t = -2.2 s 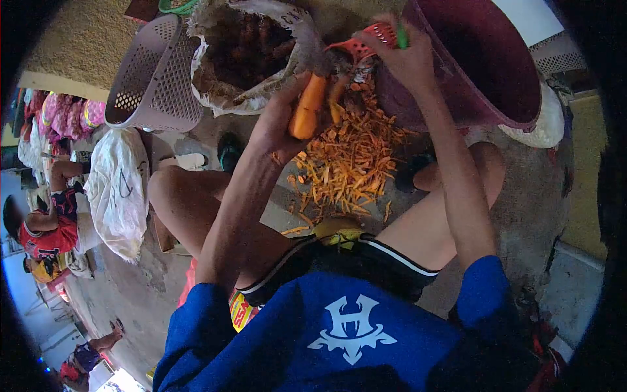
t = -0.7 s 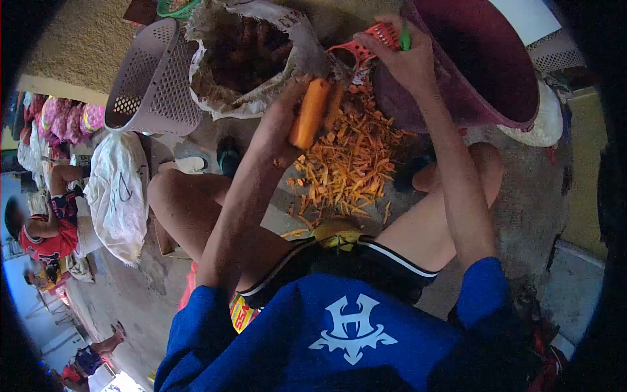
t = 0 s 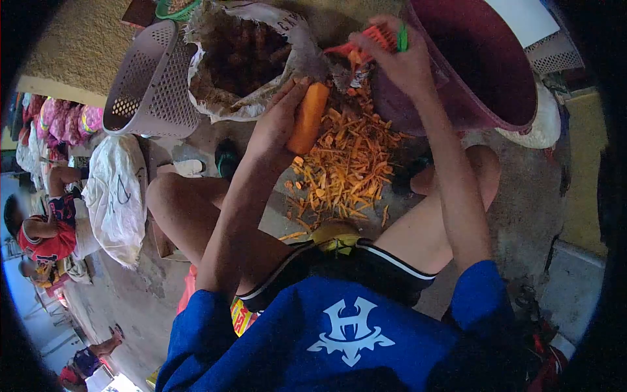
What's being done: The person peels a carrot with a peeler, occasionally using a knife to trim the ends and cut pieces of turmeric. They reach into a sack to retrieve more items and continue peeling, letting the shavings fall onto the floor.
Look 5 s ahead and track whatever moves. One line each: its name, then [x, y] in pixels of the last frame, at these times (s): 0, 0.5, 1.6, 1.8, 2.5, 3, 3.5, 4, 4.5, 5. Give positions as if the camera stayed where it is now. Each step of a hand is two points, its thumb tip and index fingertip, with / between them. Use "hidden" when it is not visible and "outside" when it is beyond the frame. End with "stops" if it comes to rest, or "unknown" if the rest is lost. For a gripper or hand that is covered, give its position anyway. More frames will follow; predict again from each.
slender orange carrot: [308, 118] [300, 111] [298, 111] [301, 113] [301, 110] [303, 108] [298, 107] [305, 116] stops
orange-red plastic peeler: [366, 44] [321, 110] [335, 83] [348, 55] [318, 95] [361, 41] [348, 60] [334, 74] [361, 51] [319, 99]
green-handled knife: [403, 37] [360, 114] [372, 80] [381, 48] [362, 81] [396, 33] [387, 57] [372, 68] [401, 49] [356, 89]
left hand: [302, 83]/[314, 82] [297, 78]/[322, 80] [293, 78]/[315, 79] [293, 78]/[315, 82] [291, 79]/[314, 81] [292, 77]/[312, 77] [288, 75]/[313, 76] [296, 83]/[319, 82] [294, 79]/[318, 79] [295, 78]/[318, 81]
right hand: [353, 46]/[364, 33] [324, 99]/[328, 71] [334, 75]/[338, 52] [335, 67]/[343, 46] [321, 102]/[324, 73] [339, 53]/[353, 32] [345, 57]/[356, 36] [332, 82]/[339, 55] [350, 55]/[362, 32] [330, 81]/[338, 50]

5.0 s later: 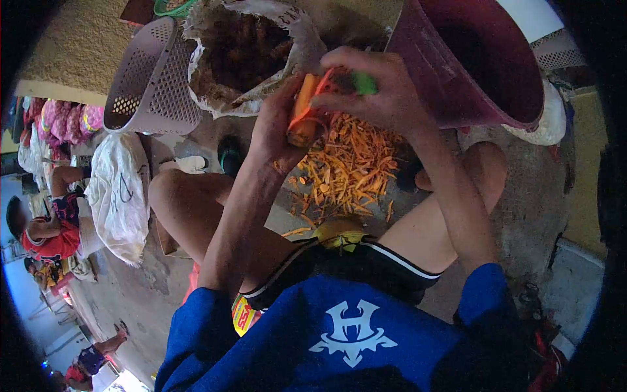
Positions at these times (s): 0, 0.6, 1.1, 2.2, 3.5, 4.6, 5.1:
slender orange carrot: [304, 109] [307, 86] [306, 78] [311, 74] [293, 68] [313, 89] [465, 11]
orange-red plastic peeler: [322, 94] [372, 86] [338, 114] [337, 120] [364, 95] [374, 89] [379, 114]
green-handled knife: [361, 83] [369, 62] [337, 80] [339, 75] [367, 61] [375, 57] [379, 85]
left hand: [296, 73]/[321, 76] [314, 91]/[315, 88] [319, 81]/[313, 81] [320, 72]/[320, 78] [303, 69]/[310, 74] [312, 78]/[327, 91] [449, 14]/[431, 0]
right hand: [333, 75]/[341, 43] [363, 77]/[369, 56] [343, 104]/[333, 75] [345, 101]/[334, 74] [361, 85]/[369, 73] [375, 71]/[383, 60] [383, 101]/[382, 76]

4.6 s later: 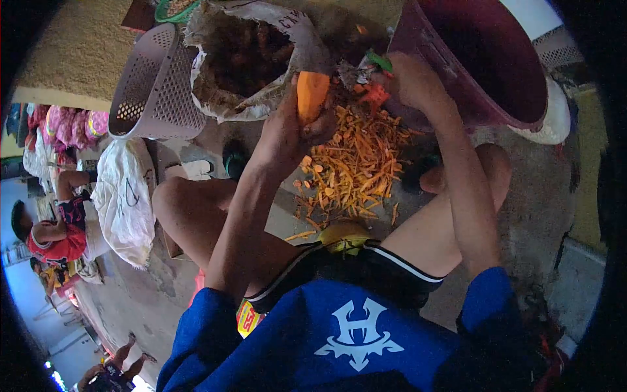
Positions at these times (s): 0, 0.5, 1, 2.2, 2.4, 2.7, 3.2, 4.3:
slender orange carrot: [312, 96] [463, 10] hidden hidden hidden hidden hidden hidden
thick carrot: hidden hidden hidden hidden hidden [246, 62] [304, 72] [307, 64]
orange-red plastic peeler: [375, 93] [380, 118] [403, 105] [398, 108] [395, 103] [369, 97] [344, 104] [338, 112]
green-handled knife: [375, 60] [380, 89] [398, 78] [398, 80] [394, 75] [370, 70] [349, 75] [346, 76]
left hand: [310, 85]/[326, 97] [446, 15]/[428, 1] [238, 104]/[241, 97] [236, 91]/[232, 84] [226, 92]/[222, 88] [229, 73]/[239, 73] [309, 80]/[313, 79] [294, 73]/[295, 68]
right hand: [376, 75]/[383, 63] [384, 105]/[383, 79] [401, 92]/[408, 75] [401, 92]/[404, 73] [397, 90]/[400, 70] [372, 85]/[379, 64] [355, 92]/[360, 73] [340, 102]/[347, 77]

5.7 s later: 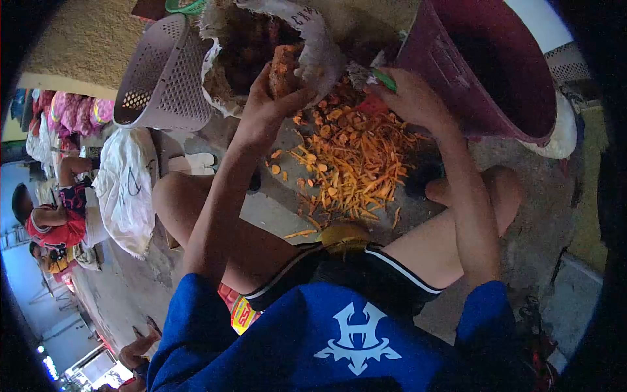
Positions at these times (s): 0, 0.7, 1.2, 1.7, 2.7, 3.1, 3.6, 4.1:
thick carrot: [285, 72] [308, 74] [300, 74] [307, 80] [303, 71] [306, 92] [303, 104] [307, 110]
orange-red plastic peeler: [371, 103] [343, 117] [336, 132] [358, 145] [340, 125] [375, 77] [326, 91] [321, 100]
green-handled knife: [379, 76] [335, 90] [331, 93] [346, 94] [344, 89] [414, 52] [363, 72] [361, 86]
left hand: [309, 88]/[297, 69] [320, 98]/[309, 67] [313, 96]/[307, 63] [322, 106]/[314, 71] [318, 100]/[310, 64] [298, 67]/[315, 59] [301, 73]/[322, 72] [297, 71]/[317, 67]
right hand: [372, 89]/[381, 80] [354, 105]/[353, 87] [340, 119]/[348, 106] [327, 122]/[328, 117] [344, 108]/[343, 87] [366, 63]/[379, 47] [314, 100]/[322, 64] [314, 107]/[318, 71]

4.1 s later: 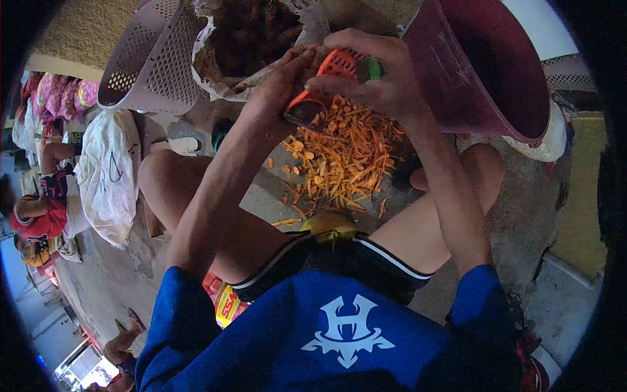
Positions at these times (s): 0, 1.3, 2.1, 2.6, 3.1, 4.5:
orange-red plastic peeler: [327, 79] [331, 81] [336, 67] [371, 32] [376, 29] [359, 41]
green-handled knife: [370, 69] [375, 74] [379, 56] [410, 26] [421, 23] [400, 40]
left hand: [301, 49]/[321, 48] [305, 61]/[324, 63] [308, 48]/[328, 52] [306, 60]/[323, 64] [304, 59]/[324, 63] unknown
right hand: [319, 86]/[326, 49] [328, 75]/[338, 48] [335, 61]/[345, 34] [360, 35]/[372, 20] [363, 26]/[377, 11] [351, 44]/[362, 29]

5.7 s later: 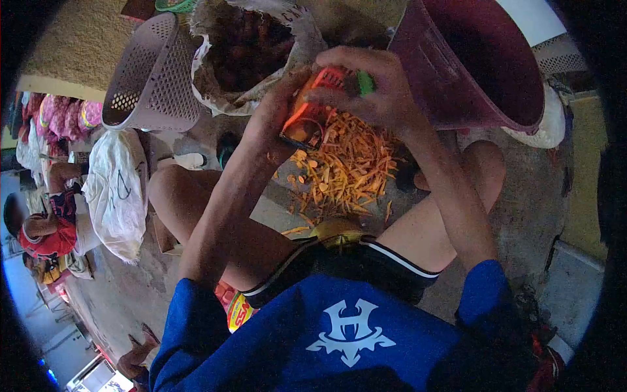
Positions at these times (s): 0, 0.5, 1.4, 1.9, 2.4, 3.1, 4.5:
thick carrot: [305, 111] [301, 109] [302, 111] [299, 96] [300, 107] [301, 107] [300, 102]
orange-red plastic peeler: [319, 95] [321, 97] [348, 51] [321, 75] [329, 65] [321, 92] [344, 64]
green-handled knife: [362, 83] [363, 91] [387, 44] [357, 56] [369, 57] [362, 88] [381, 63]
left hand: [300, 72]/[326, 76] [298, 70]/[319, 74] [298, 66]/[321, 74] [297, 60]/[321, 64] [296, 69]/[317, 67] stops
right hand: [317, 93]/[319, 67] [319, 93]/[322, 63] [339, 54]/[348, 33] [319, 70]/[325, 43] [329, 69]/[338, 43] [329, 84]/[332, 57] [336, 61]/[345, 35]

